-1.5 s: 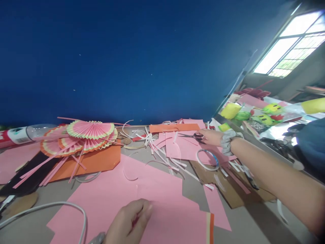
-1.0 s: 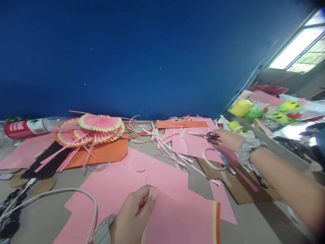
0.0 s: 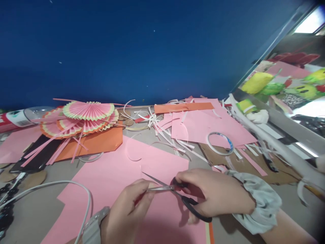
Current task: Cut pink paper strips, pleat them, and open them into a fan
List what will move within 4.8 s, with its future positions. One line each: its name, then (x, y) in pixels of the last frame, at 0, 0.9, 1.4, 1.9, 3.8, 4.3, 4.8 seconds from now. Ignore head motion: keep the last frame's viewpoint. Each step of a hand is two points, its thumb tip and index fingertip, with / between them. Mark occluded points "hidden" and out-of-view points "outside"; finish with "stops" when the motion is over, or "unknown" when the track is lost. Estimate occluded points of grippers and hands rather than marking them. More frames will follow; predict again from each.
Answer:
black-handled scissors: (174, 188) (170, 185) (170, 185) (170, 185) (201, 140) (221, 116) (206, 116)
pink paper with yellow and orange edge strips: (175, 218) (172, 225) (172, 225) (173, 225) (176, 226) (166, 209) (169, 211)
left hand: (155, 189)/(162, 195) (154, 189)/(165, 183) (155, 188)/(165, 179) (155, 187)/(165, 178) (155, 187)/(156, 198) (143, 177)/(142, 191) (147, 178)/(145, 193)
right hand: (187, 214)/(183, 193) (181, 194)/(179, 184) (182, 195)/(183, 187) (182, 193)/(184, 188) (204, 143)/(207, 150) (223, 124)/(226, 124) unknown

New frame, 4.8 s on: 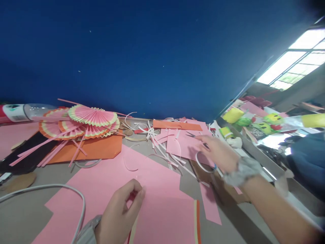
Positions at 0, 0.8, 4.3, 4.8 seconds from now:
pink paper with yellow and orange edge strips: (165, 220) (161, 182) (206, 187) (218, 197)
left hand: (146, 187)/(142, 202) (146, 185)/(148, 176) (196, 208)/(194, 205) (199, 208)/(213, 195)

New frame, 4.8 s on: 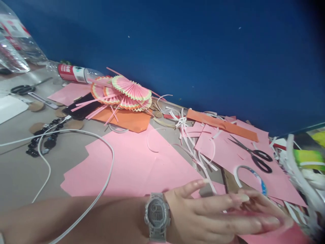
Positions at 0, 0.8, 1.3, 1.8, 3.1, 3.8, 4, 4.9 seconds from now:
pink paper with yellow and orange edge strips: (269, 234) (217, 211) (217, 218) (216, 218) (217, 219) (218, 220) (223, 224) (217, 220)
left hand: (226, 226)/(258, 226) (208, 176)/(196, 182) (202, 173)/(194, 182) (200, 172)/(190, 183) (201, 172)/(189, 182) (202, 172)/(191, 182) (202, 173)/(193, 184) (196, 168)/(188, 179)

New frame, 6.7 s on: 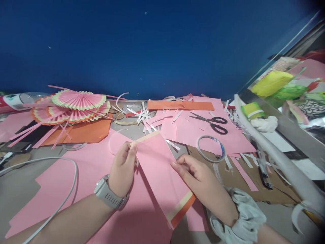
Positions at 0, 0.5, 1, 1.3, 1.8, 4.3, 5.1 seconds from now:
pink paper with yellow and orange edge strips: (162, 178) (156, 168) (157, 155) (162, 146) (161, 145) (169, 200) (178, 214)
left hand: (135, 145)/(135, 158) (130, 140)/(130, 153) (143, 150)/(150, 159) (164, 167)/(161, 180) (162, 165)/(159, 180) (168, 174)/(179, 169) (175, 204)/(156, 209)
right hand: (175, 164)/(180, 173) (174, 165)/(183, 177) (179, 163)/(184, 174) (183, 158)/(184, 167) (180, 159)/(184, 168) (180, 172)/(184, 191) (184, 177)/(185, 194)

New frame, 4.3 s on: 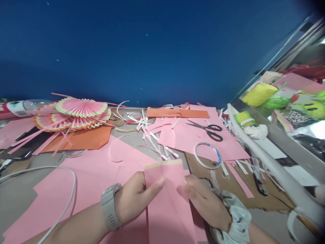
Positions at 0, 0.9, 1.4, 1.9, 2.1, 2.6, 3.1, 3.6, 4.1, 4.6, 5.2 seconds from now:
pink paper with yellow and orange edge strips: (169, 207) (178, 222) (176, 220) (176, 199) (165, 178) (169, 202) (160, 200) (168, 219) (168, 212) (170, 219) (168, 210)
left hand: (168, 181)/(178, 175) (175, 212)/(156, 217) (173, 196)/(161, 209) (147, 160)/(145, 174) (131, 153)/(143, 150) (161, 171)/(149, 146) (161, 173)/(166, 167) (177, 194)/(191, 182) (167, 183)/(183, 177) unknown
right hand: (179, 179)/(183, 198) (183, 183)/(185, 201) (177, 189)/(184, 207) (182, 188)/(199, 205) (182, 178)/(182, 192) (178, 182)/(165, 181) (169, 182)/(175, 195) (170, 205)/(171, 197) (175, 190)/(173, 195) (170, 198)/(168, 200) (181, 181)/(179, 181)

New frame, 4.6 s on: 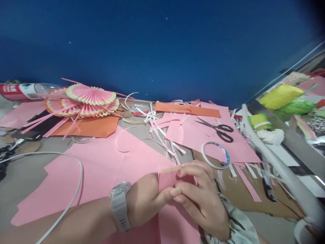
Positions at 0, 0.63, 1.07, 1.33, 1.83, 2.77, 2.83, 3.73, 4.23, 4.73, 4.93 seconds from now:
pink paper with yellow and orange edge strips: (176, 211) (175, 203) (176, 213) (175, 209) (177, 213) (173, 204) (175, 206) (172, 216) (160, 214) (165, 213) (165, 214)
right hand: (177, 192)/(174, 193) (190, 177)/(188, 177) (179, 194)/(173, 200) (185, 190)/(182, 197) (179, 191)/(175, 197) (182, 174)/(179, 183) (181, 172)/(178, 182) (177, 189)/(177, 183) (175, 180)/(179, 187) (174, 185)/(179, 192) (172, 185)/(182, 192)

